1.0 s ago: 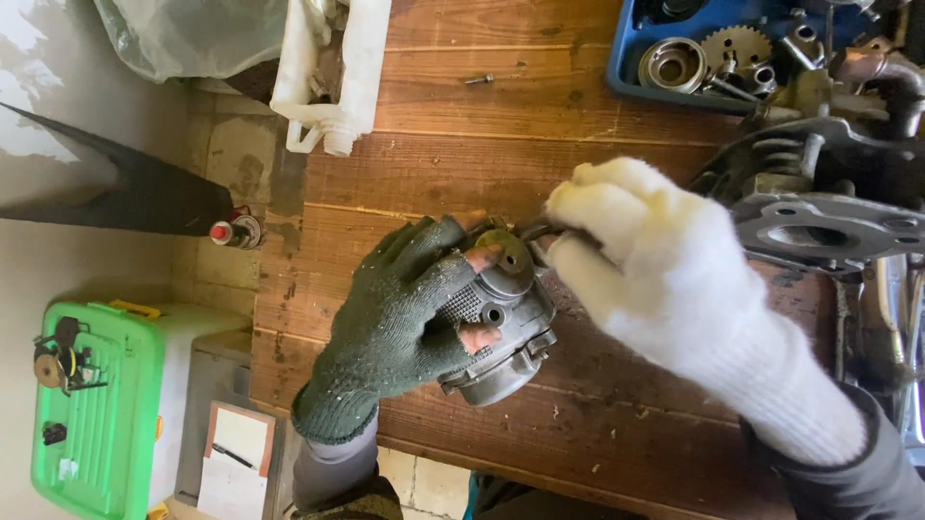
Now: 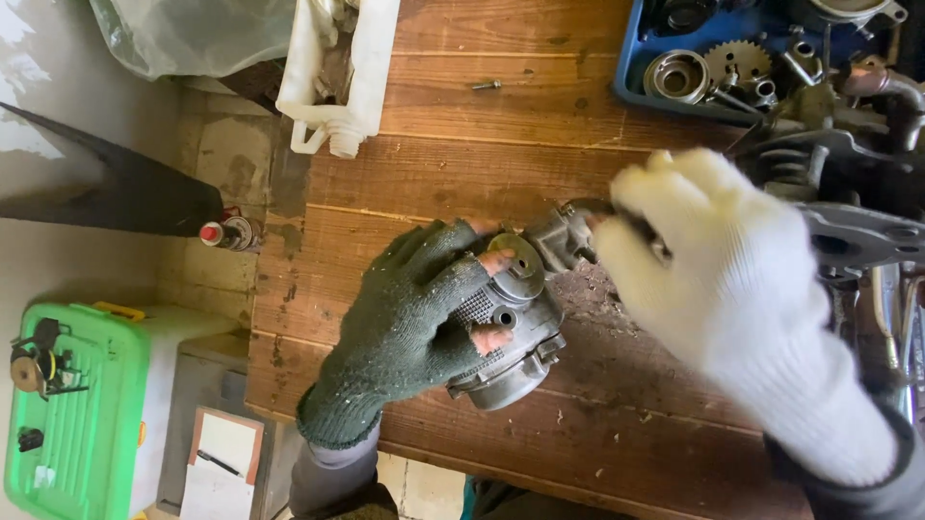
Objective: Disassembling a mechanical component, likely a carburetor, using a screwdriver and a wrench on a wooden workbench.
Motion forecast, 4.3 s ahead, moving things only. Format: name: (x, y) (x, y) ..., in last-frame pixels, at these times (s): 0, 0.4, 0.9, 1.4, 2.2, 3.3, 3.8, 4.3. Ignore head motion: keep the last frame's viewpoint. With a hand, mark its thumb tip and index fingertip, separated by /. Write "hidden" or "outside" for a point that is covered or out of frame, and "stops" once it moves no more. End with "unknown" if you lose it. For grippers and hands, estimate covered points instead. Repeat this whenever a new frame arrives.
gray metal carburetor: (513, 311) (518, 307) (521, 303) (529, 299) (527, 249) (520, 280) (522, 267) (530, 248)
small silver combination wrench: (645, 235) (647, 278) (649, 312) (651, 311) (641, 297) (667, 311) stops
left hand: (509, 329)/(504, 255) (502, 322)/(505, 254) (501, 320)/(507, 254) (504, 326)/(509, 251) (512, 271)/(510, 261) (488, 284)/(477, 255) (491, 288)/(504, 265) (507, 261)/(515, 252)
right hand: (619, 202)/(613, 183) (631, 299)/(636, 284) (651, 282)/(657, 267) (659, 289)/(667, 268) (651, 288)/(654, 261) unknown

